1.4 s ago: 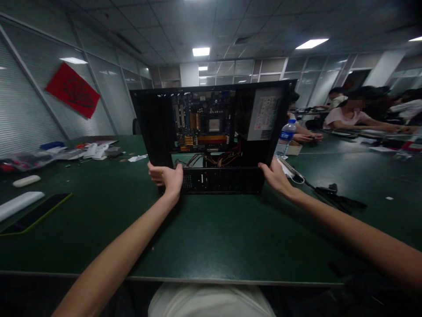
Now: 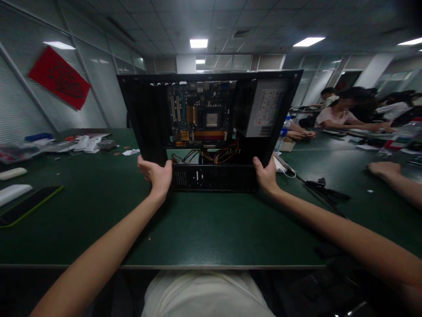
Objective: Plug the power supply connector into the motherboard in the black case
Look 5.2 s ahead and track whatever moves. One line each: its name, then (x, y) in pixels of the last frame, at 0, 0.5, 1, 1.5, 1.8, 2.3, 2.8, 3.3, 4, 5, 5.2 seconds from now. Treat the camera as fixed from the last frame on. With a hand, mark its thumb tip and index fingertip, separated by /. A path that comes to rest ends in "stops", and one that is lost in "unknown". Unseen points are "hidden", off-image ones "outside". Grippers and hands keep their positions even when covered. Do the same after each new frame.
black computer case: (208, 132) (203, 131) (203, 130) (204, 130) (204, 129) (199, 128) (204, 128) stops
left hand: (167, 163)/(141, 153) (156, 161)/(156, 156) (157, 161)/(155, 158) (156, 162)/(156, 160) (156, 163)/(155, 159) (153, 161)/(151, 157) (157, 161)/(156, 158) stops

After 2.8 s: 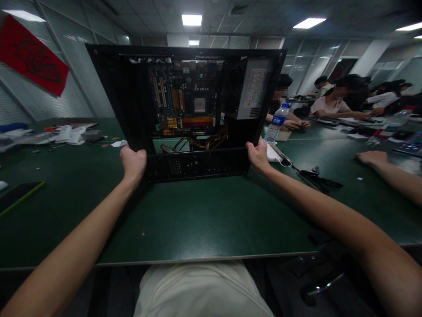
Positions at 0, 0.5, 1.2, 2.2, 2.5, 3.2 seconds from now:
left hand: (143, 152)/(141, 149) (145, 151)/(143, 148) (144, 153)/(142, 149) (144, 150)/(142, 148) (145, 150)/(143, 146) (140, 145)/(126, 120)
right hand: (247, 142)/(247, 137) (249, 143)/(250, 140) (248, 146)/(250, 142) (248, 143)/(248, 138) (246, 143)/(247, 138) (205, 148)/(207, 150)

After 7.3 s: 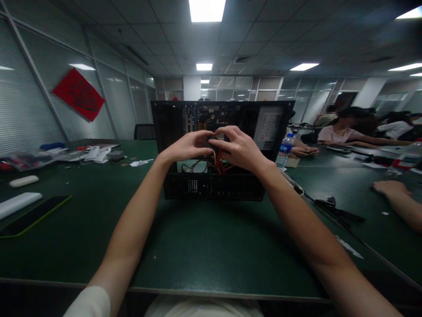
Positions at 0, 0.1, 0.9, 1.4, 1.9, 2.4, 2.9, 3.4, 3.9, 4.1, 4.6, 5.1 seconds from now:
power connector with multicolored wires: (217, 147) (218, 147) (227, 149) (234, 147) (238, 146) (247, 138) (221, 147) (216, 157) (216, 158) (216, 158) (214, 157) (213, 155)
left hand: (214, 153)/(218, 138) (215, 152)/(218, 138) (201, 151)/(212, 147) (212, 152)/(216, 148) (216, 151)/(218, 144) (217, 134)/(218, 133) (215, 147)/(217, 147) (211, 156)/(213, 155) (212, 157)/(211, 159) (212, 158)/(211, 158) (211, 157)/(210, 157) (211, 155)/(209, 156)
right hand: (218, 150)/(208, 144) (220, 148)/(211, 142) (233, 143)/(227, 139) (226, 147)/(223, 146) (229, 148)/(226, 146) (248, 134)/(241, 127) (225, 148)/(218, 145) (223, 157)/(221, 158) (224, 160)/(220, 158) (223, 161)/(219, 158) (219, 160)/(216, 157) (217, 156)/(216, 155)

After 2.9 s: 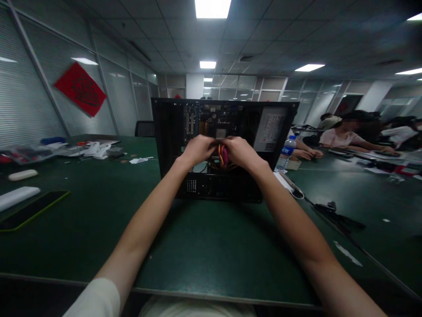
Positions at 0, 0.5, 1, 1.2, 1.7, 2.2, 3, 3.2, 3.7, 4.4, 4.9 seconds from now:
power connector with multicolored wires: (222, 148) (216, 157) (216, 158) (217, 159) (214, 157) stops
left hand: (215, 148)/(217, 147) (211, 156)/(214, 155) stops
right hand: (226, 148)/(219, 146) (223, 157)/(222, 159) (224, 161)/(220, 158) (223, 162)/(219, 159) (220, 160)/(216, 158) (217, 156)/(216, 155) (217, 156)/(214, 155) (218, 156)/(215, 155) (219, 156)/(214, 154) (219, 156)/(213, 154) (218, 158)/(217, 154)

